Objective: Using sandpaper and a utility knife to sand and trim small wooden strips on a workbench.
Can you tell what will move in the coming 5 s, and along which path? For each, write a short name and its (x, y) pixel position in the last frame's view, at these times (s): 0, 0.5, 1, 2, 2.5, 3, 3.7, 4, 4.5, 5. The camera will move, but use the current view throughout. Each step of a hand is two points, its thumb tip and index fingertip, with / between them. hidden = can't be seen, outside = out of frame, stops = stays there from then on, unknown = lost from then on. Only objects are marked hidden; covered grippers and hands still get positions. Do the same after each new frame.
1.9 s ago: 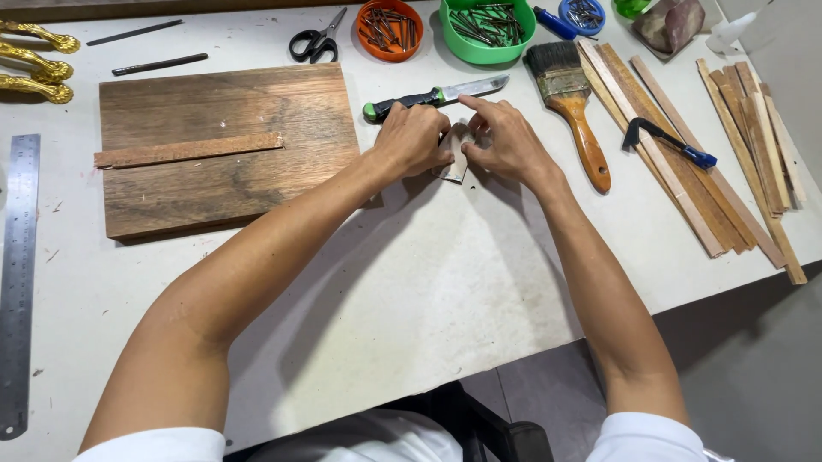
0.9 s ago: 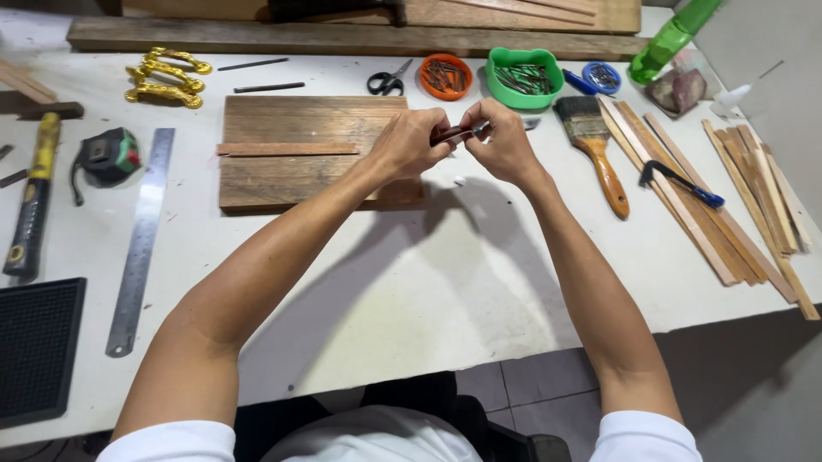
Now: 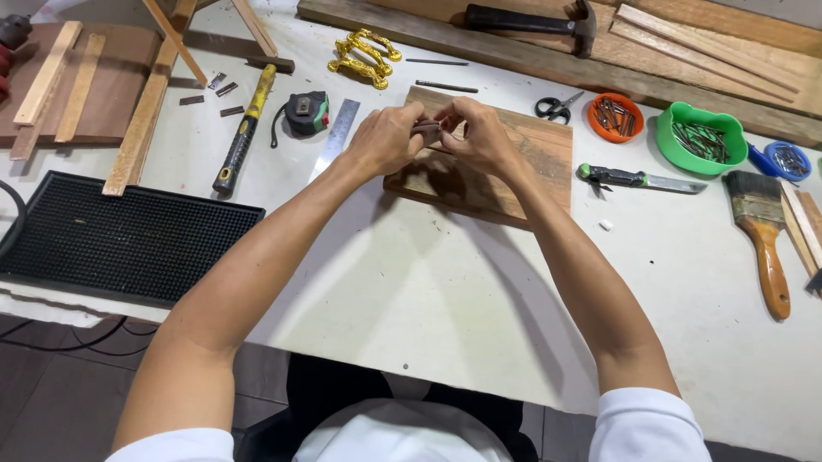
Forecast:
folded piece of sandpaper: (428, 130) (386, 124) (392, 127) (401, 124) (430, 129) (417, 127) (430, 128) (471, 140) (408, 122) (474, 140)
short wooden strip: (450, 149) (445, 155) (449, 153) (460, 153) (459, 153) (458, 151) (466, 151) (461, 148) stops
left hand: (423, 136)/(418, 125) (381, 118)/(376, 111) (401, 122)/(382, 119) (413, 130)/(397, 120) (438, 139)/(431, 123) (427, 140)/(415, 126) (440, 145)/(430, 128) (478, 154)/(469, 136) (422, 135)/(405, 123) (480, 149)/(469, 136)
right hand: (444, 134)/(440, 122) (407, 148)/(409, 130) (409, 143)/(416, 140) (429, 149)/(433, 139) (438, 146)/(440, 109) (436, 144)/(433, 116) (490, 156)/(485, 147) (490, 155)/(490, 140) (479, 156)/(481, 157) (485, 156)/(490, 149)

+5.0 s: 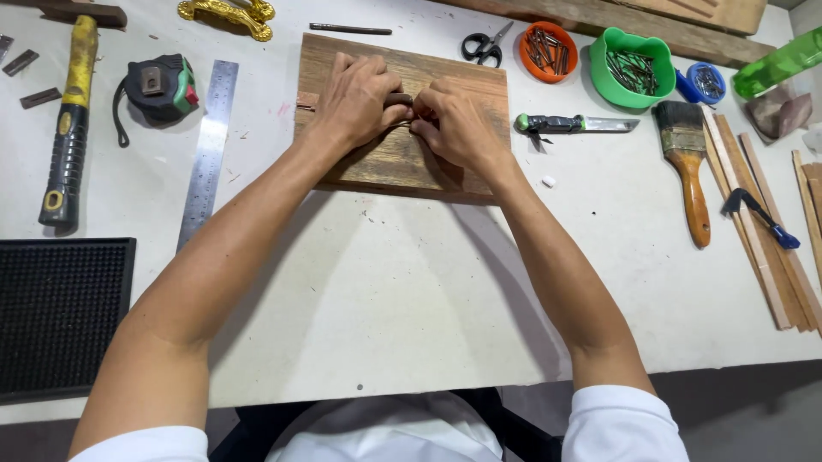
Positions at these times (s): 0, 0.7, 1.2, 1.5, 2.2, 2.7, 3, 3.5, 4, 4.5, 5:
folded piece of sandpaper: (398, 103) (309, 87) (399, 109) (324, 94) (417, 108) (321, 91) (397, 100) (409, 98) (333, 94) (391, 99) (537, 165)
short wooden strip: (379, 113) (386, 120) (380, 123) (386, 125) (380, 119) (392, 123) (386, 119) (390, 115) (390, 122) (404, 130) (404, 130)
left hand: (407, 113)/(392, 97) (329, 101)/(305, 86) (406, 119)/(394, 103) (346, 107)/(319, 94) (426, 115)/(414, 102) (344, 104)/(318, 92) (416, 113)/(397, 99) (429, 112)/(407, 97) (349, 103)/(324, 98) (387, 98)/(386, 101) (556, 174)/(547, 164)
right hand: (415, 124)/(420, 114) (423, 129)/(416, 119) (414, 133)/(421, 110) (417, 134)/(418, 125) (440, 131)/(439, 128) (441, 146)/(440, 143) (450, 144)/(447, 137) (452, 139)/(460, 138) (443, 139)/(460, 141) (433, 169)/(450, 110) (537, 228)/(573, 168)

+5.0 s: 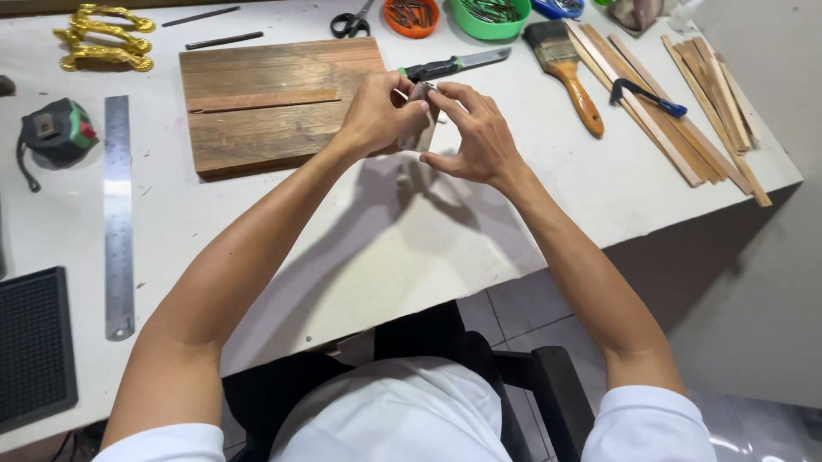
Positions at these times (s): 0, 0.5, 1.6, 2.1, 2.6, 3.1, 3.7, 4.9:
folded piece of sandpaper: (421, 113) (501, 119) (501, 111) (498, 111) (501, 107) stops
short wooden strip: (265, 99) (265, 99) (265, 99) (265, 99) (265, 99) (275, 102) (248, 101) (303, 68)
left hand: (424, 105)/(416, 101) (494, 113)/(493, 105) (494, 102)/(489, 109) (485, 113)/(480, 117) (422, 113)/(423, 100) (287, 124)/(280, 110) (250, 116)/(242, 101) (300, 93)/(287, 76)
right hand: (427, 158)/(431, 93) (507, 153)/(517, 121) (507, 137)/(514, 115) (508, 139)/(512, 115) (454, 119)/(453, 96) (317, 120)/(311, 100) (292, 109)/(285, 101) (347, 86)/(336, 57)

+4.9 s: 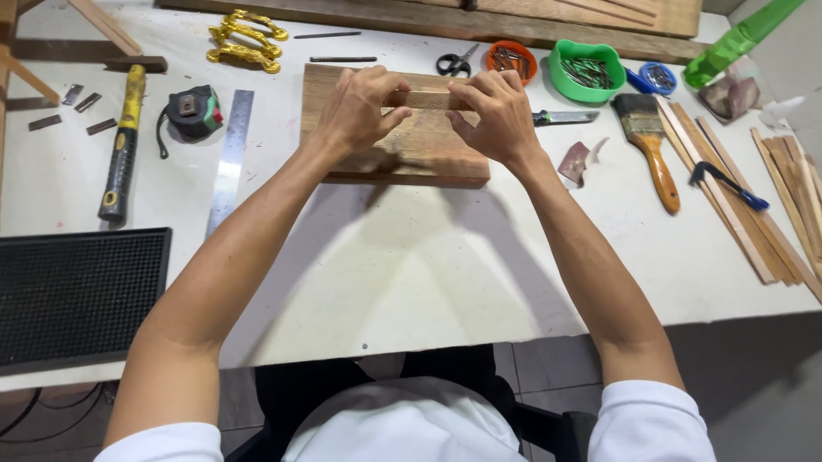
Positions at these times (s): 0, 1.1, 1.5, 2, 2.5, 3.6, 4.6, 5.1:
short wooden strip: (428, 95) (663, 187) (659, 189) (641, 197) (639, 196) (623, 200) stops
left hand: (408, 115)/(401, 98) (646, 171)/(664, 160) (652, 167)/(656, 166) (637, 169)/(639, 172) (640, 173)/(641, 177) (586, 173)/(569, 167) (327, 144)/(321, 123) (196, 146)/(176, 135)
right hand: (452, 115)/(452, 89) (670, 210)/(689, 195) (666, 206)/(677, 191) (651, 208)/(658, 195) (648, 208)/(651, 199) (627, 193)/(634, 180) (366, 137)/(360, 118) (228, 125)/(213, 102)

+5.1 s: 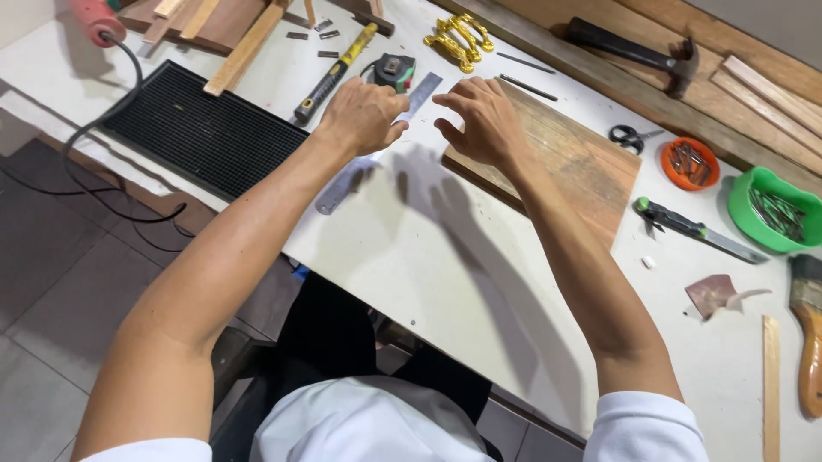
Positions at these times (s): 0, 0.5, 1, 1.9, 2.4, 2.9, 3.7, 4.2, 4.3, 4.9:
long pale wooden strip: (254, 36) (254, 36) (254, 36) (266, 21) (266, 9) (255, 3) outside outside stops
long wooden strip with brown side: hidden hidden hidden (269, 25) (269, 25) (264, 18) outside outside outside (242, 8)
left hand: (404, 127)/(395, 113) (306, 84)/(298, 69) (251, 25)/(234, 14) (261, 29)/(243, 19) (244, 8)/(247, 8) (234, 2)/outside (248, 7)/(244, 11) outside outside (244, 12)/(245, 18)
right hand: (437, 123)/(437, 101) (339, 72)/(333, 53) (273, 21)/(261, 1) (275, 3)/(265, 5) outside (280, 14)/(267, 9) outside outside outside (260, 13)/outside

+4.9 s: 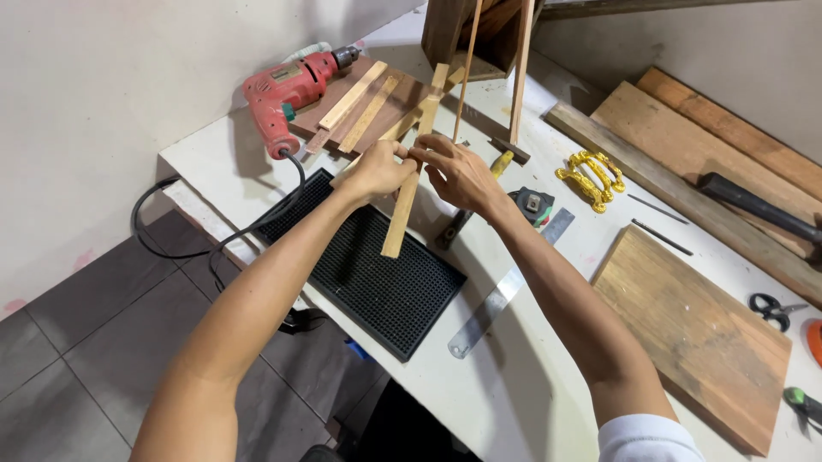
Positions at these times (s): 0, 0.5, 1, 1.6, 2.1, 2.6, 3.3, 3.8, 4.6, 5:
long wooden strip with brown side: (415, 160) (429, 180) (422, 194) (437, 190) (501, 206) (672, 292) (752, 335) (714, 349) stops
left hand: (416, 163)/(411, 164) (430, 192)/(425, 185) (395, 163)/(396, 163) (409, 154)/(411, 148) (465, 156)/(465, 154) (628, 255)/(608, 247) (692, 301)/(686, 289) (660, 317)/(662, 309) (661, 317)/(652, 311) (661, 320)/(649, 311)
right hand: (433, 170)/(409, 150) (420, 176)/(426, 166) (419, 168)/(425, 158) (423, 172)/(429, 147) (489, 204)/(481, 181) (668, 290)/(661, 280) (758, 348)/(765, 337) (714, 357)/(724, 350) (709, 354)/(717, 360) (704, 359)/(717, 366)

